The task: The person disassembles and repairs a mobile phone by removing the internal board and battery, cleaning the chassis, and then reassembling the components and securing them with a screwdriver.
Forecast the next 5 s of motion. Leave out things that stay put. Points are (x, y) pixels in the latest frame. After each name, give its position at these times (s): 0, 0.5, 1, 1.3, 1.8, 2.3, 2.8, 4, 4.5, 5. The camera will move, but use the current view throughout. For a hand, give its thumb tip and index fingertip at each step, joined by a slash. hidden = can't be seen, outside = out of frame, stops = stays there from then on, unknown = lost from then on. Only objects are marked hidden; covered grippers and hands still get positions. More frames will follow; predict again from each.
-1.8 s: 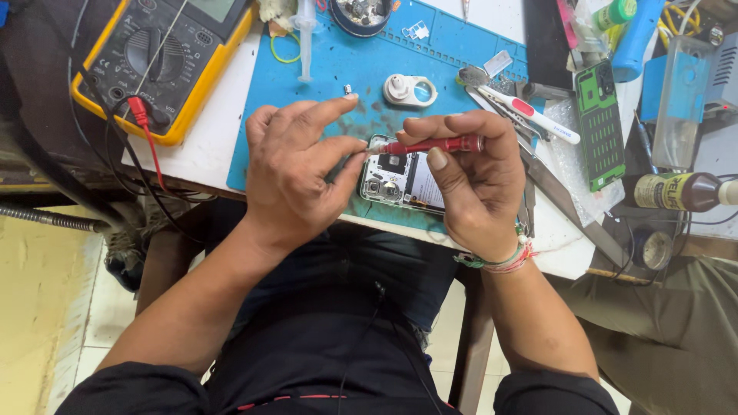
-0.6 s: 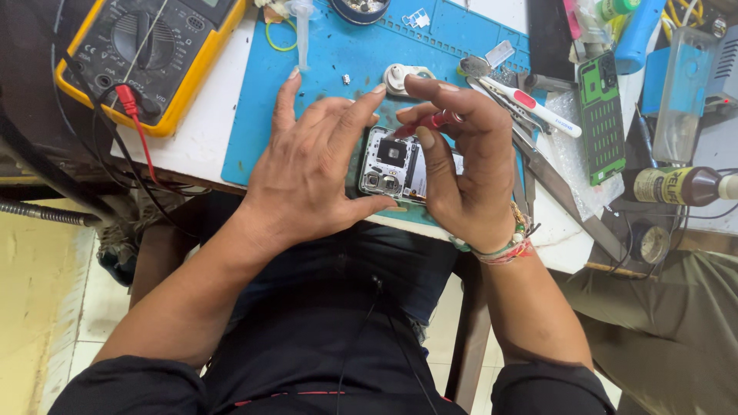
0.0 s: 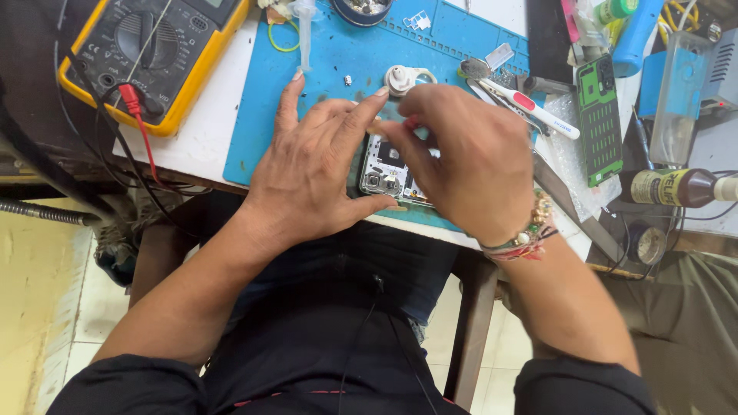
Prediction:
red precision screwdriver: (411, 123) (387, 133) (394, 131) (423, 130) (472, 128) (524, 127) (475, 142) (460, 126) (443, 133) (454, 129)
opened mobile phone: (417, 172) (422, 174) (424, 175) (422, 181) (417, 177) (434, 171) (428, 170) (432, 174) stops
left hand: (392, 206)/(377, 88) (389, 206)/(374, 91) (388, 208)/(373, 95) (389, 208)/(373, 95) (390, 208)/(372, 92) (393, 207)/(382, 95) (394, 212)/(383, 98) stops
right hand: (386, 132)/(403, 108) (393, 118)/(425, 113) (390, 121)/(420, 119) (383, 130)/(406, 113) (384, 122)/(432, 126) (512, 127)/(569, 97) (477, 146)/(518, 125) (444, 138)/(477, 132) (442, 139)/(473, 122) (446, 136)/(481, 135)

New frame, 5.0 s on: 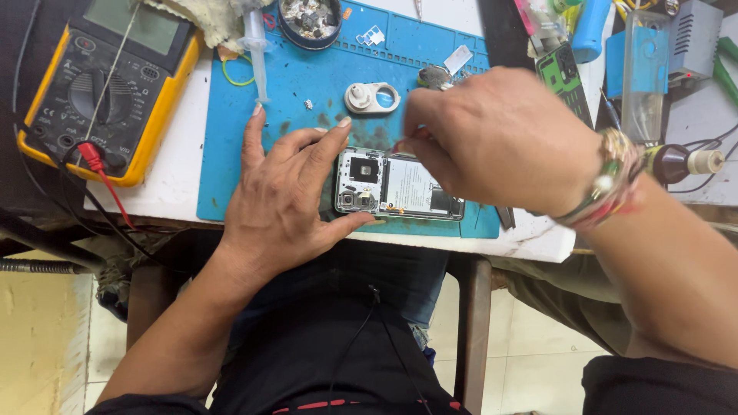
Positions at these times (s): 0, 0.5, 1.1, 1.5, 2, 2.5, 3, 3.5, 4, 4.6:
red precision screwdriver: (415, 137) (400, 148) (372, 43) (345, 77) (411, 134) (440, 170) (474, 151) (467, 148) (461, 151) (455, 146)
opened mobile phone: (400, 184) (396, 184) (374, 184) (355, 183) (355, 183) (365, 180) stops
left hand: (368, 223)/(342, 121) (369, 224)/(345, 122) (343, 224)/(325, 141) (310, 178)/(279, 132) (343, 154)/(336, 142) (385, 178)/(376, 168) (421, 220)/(404, 191) (421, 222)/(406, 192) stops
right hand: (408, 145)/(443, 140) (403, 152)/(427, 136) (356, 52)/(366, 28) (349, 80)/(365, 54) (427, 139)/(447, 116) (443, 176)/(469, 141) (481, 151)/(503, 122) (466, 149)/(481, 122) (452, 152)/(479, 143) (447, 146)/(486, 145)

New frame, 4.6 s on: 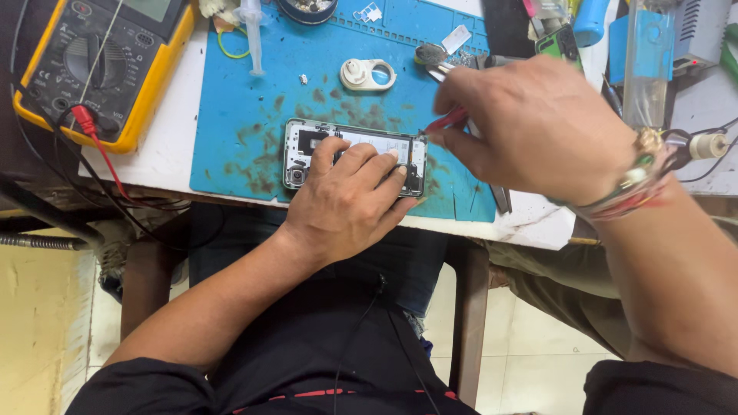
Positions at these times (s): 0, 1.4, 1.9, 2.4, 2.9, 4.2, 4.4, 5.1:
red precision screwdriver: (450, 120) (440, 119) (304, 12) (468, 111) (462, 145) (467, 137) (468, 137) (450, 141)
left hand: (411, 202)/(400, 172) (409, 203)/(399, 171) (407, 204)/(395, 173) (388, 170)/(368, 139) (385, 170)/(382, 159) (415, 199)/(396, 166) stops
right hand: (442, 120)/(481, 119) (431, 104)/(460, 100) (304, 9)/outside (485, 96)/(496, 76) (467, 141)/(489, 107) (457, 135)/(478, 111) (459, 141)/(487, 134) (447, 140)/(484, 136)

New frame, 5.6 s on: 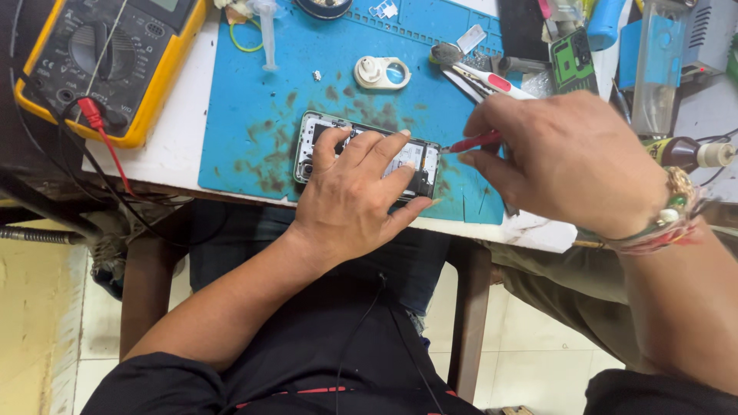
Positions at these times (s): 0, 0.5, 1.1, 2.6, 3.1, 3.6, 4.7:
red precision screwdriver: (477, 142) outside (465, 86) (474, 164) (474, 165) (496, 163) (479, 159)
left hand: (424, 202)/(405, 169) (423, 204)/(402, 171) (402, 173)/(384, 152) (405, 173)/(402, 165) (406, 174)/(406, 163) (425, 201)/(406, 174) (422, 203)/(398, 184)
right hand: (473, 147)/(507, 147) (348, 6)/outside (469, 86)/(489, 54) (481, 171)/(505, 147) (482, 172)/(506, 149) (494, 168)/(528, 139) (467, 164)/(500, 164)

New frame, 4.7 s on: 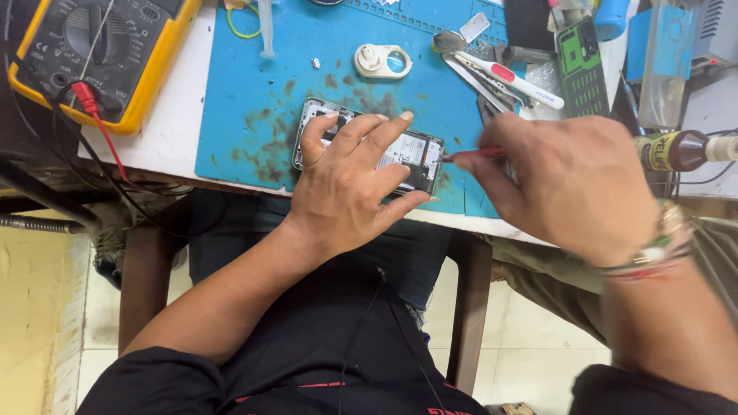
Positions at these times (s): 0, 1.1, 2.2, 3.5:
red precision screwdriver: (480, 154) (503, 130) (481, 171) (486, 174)
left hand: (421, 200)/(396, 179) (425, 199)/(400, 155) (409, 174)/(404, 165) (428, 207)/(414, 170)
right hand: (466, 160)/(501, 160) (479, 138)/(496, 126) (491, 179)/(522, 154) (474, 171)/(494, 157)

